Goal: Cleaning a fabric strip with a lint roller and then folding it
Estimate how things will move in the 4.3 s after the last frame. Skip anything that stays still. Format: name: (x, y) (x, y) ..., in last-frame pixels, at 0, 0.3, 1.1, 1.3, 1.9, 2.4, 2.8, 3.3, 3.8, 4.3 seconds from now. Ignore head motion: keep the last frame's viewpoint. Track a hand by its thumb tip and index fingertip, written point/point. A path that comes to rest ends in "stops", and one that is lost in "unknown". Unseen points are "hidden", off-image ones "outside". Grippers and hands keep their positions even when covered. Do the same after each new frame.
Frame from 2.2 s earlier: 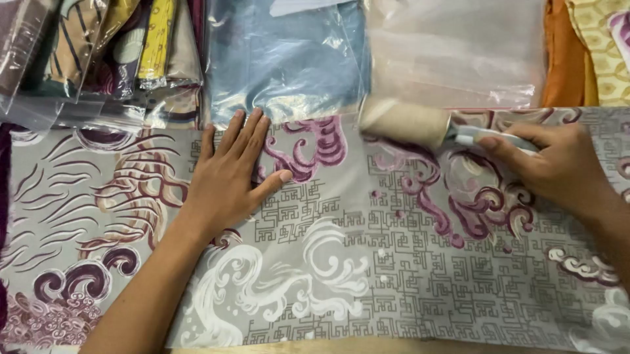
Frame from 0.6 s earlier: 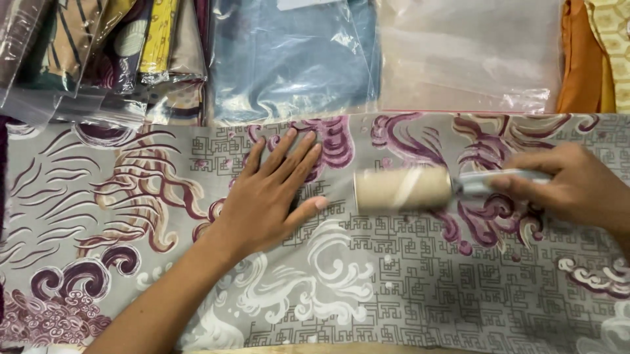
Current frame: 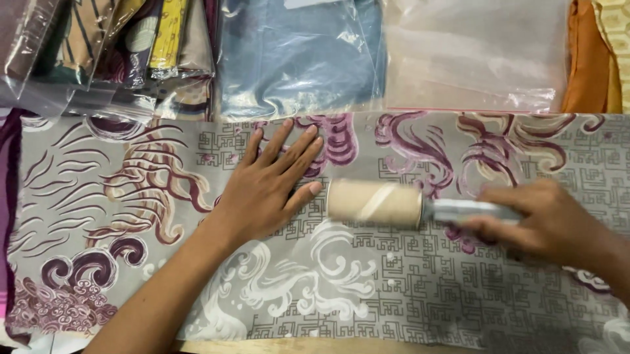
lint roller with grey handle: (409, 206) (416, 275) (440, 188) (437, 211) (434, 200) (448, 142) (407, 312) (416, 249) (473, 181) (480, 230)
right hand: (475, 230)/(468, 213) (482, 275)/(481, 265) (507, 213)/(509, 210) (503, 209)/(508, 220) (499, 199)/(496, 206) (506, 182)/(509, 157) (484, 319)/(480, 296) (474, 291)/(475, 261) (529, 213)/(530, 227) (545, 248)/(545, 252)

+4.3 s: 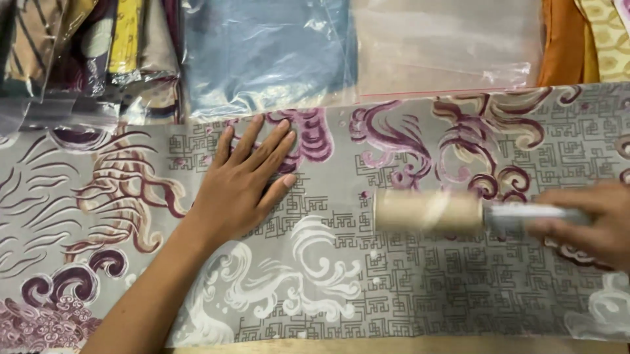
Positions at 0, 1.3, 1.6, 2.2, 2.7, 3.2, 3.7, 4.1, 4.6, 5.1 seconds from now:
lint roller with grey handle: (467, 213) (491, 263) (478, 199) (483, 211) (485, 188) (458, 140) (369, 107) (353, 198) (361, 197) (357, 244)
left hand: (292, 180)/(295, 135) (293, 179)/(296, 136) (292, 181)/(295, 136) (293, 182)/(295, 136) (276, 177)/(270, 124) (166, 187)/(129, 142) (166, 184)/(118, 135) (159, 176)/(115, 129) (158, 174)/(116, 129) (159, 169)/(106, 129)
right hand: (530, 227)/(532, 230) (565, 276)/(579, 268) (545, 211)/(543, 213) (552, 216)/(545, 207) (552, 206)/(543, 201) (514, 167)/(512, 181) (422, 130)/(433, 117) (415, 221)/(407, 191) (422, 224)/(422, 207) (416, 254)/(422, 245)

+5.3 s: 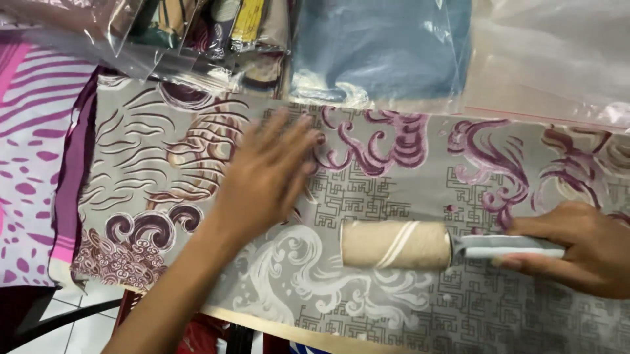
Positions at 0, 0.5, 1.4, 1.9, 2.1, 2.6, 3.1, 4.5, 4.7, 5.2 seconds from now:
lint roller with grey handle: (436, 246) (475, 143) (437, 184) (384, 327) (412, 225) (396, 312) (392, 281) (389, 305) (392, 297) (426, 196)
left hand: (313, 170)/(319, 131) (344, 161)/(351, 119) (338, 158)/(349, 119) (339, 154)/(345, 112) stops
right hand: (504, 262)/(512, 256) (525, 184)/(530, 189) (501, 221)/(505, 188) (453, 341)/(467, 322) (479, 262)/(474, 244) (467, 325)/(483, 312) (456, 303)/(475, 295) (447, 324)/(469, 315) (455, 316)/(459, 302) (485, 237)/(485, 220)

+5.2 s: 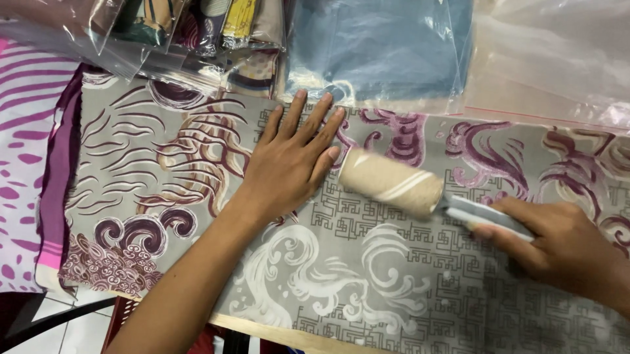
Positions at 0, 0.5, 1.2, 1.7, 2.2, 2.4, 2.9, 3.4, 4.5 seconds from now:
lint roller with grey handle: (426, 195) (389, 323) (390, 318) (424, 239) (432, 224) (442, 166) (413, 185) (391, 132) (350, 217)
left hand: (336, 152)/(343, 110) (337, 151)/(343, 110) (337, 152)/(344, 110) (337, 153)/(342, 109) (319, 241)/(315, 187) (321, 243)/(316, 189) (320, 244)/(308, 182) (272, 173)/(267, 142) (258, 139)/(254, 98)
right hand: (486, 237)/(485, 219) (459, 335)/(487, 318) (459, 336)/(473, 317) (493, 258)/(488, 249) (496, 238)/(502, 249) (500, 189)/(494, 183) (478, 206)/(469, 194) (441, 176)/(453, 160) (403, 260)/(413, 222)

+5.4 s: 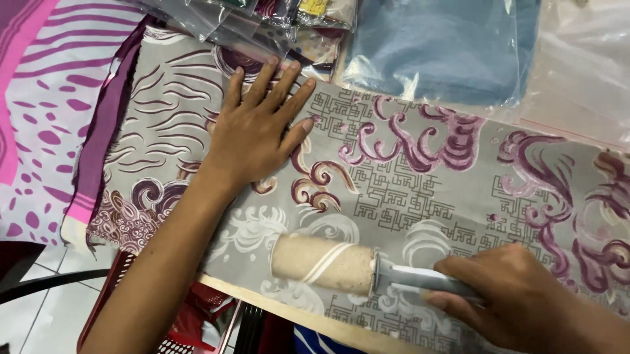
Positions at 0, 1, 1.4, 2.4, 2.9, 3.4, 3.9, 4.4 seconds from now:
lint roller with grey handle: (362, 271) (376, 182) (396, 156) (385, 73) (333, 185) (351, 151) (304, 287) (318, 269)
left hand: (311, 123)/(314, 81) (308, 124)/(312, 82) (298, 117)/(306, 79) (260, 90)/(227, 45) stops
right hand: (430, 301)/(432, 285) (440, 208)/(440, 189) (456, 198)/(462, 178) (428, 115)/(445, 106) (381, 224)/(394, 209) (404, 203)/(414, 185) (369, 311)/(392, 299) (377, 295)/(387, 276)

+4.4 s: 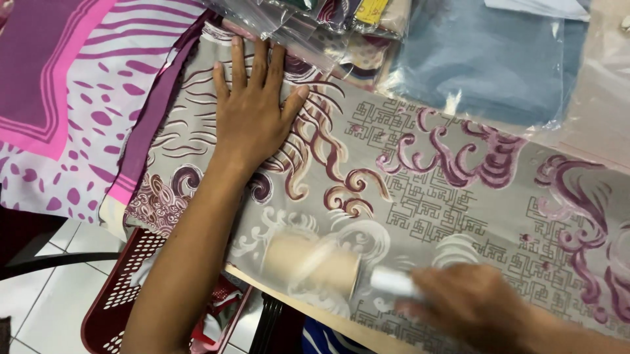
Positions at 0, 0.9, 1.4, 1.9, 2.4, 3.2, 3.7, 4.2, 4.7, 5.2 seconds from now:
lint roller with grey handle: (345, 272) (374, 102) (330, 152) (337, 119) (262, 254) (258, 281) (308, 157) (311, 157) (325, 118) (272, 212)
left hand: (305, 89)/(280, 44) (237, 76)/(210, 35) stops
right hand: (404, 304)/(414, 286) (420, 141)/(430, 131) (376, 187)/(389, 177) (371, 170)/(398, 159) (311, 281)/(330, 256) (308, 302)/(338, 280) (359, 189)/(366, 172) (351, 195)/(379, 191) (356, 166)/(384, 162) (316, 244)/(338, 233)

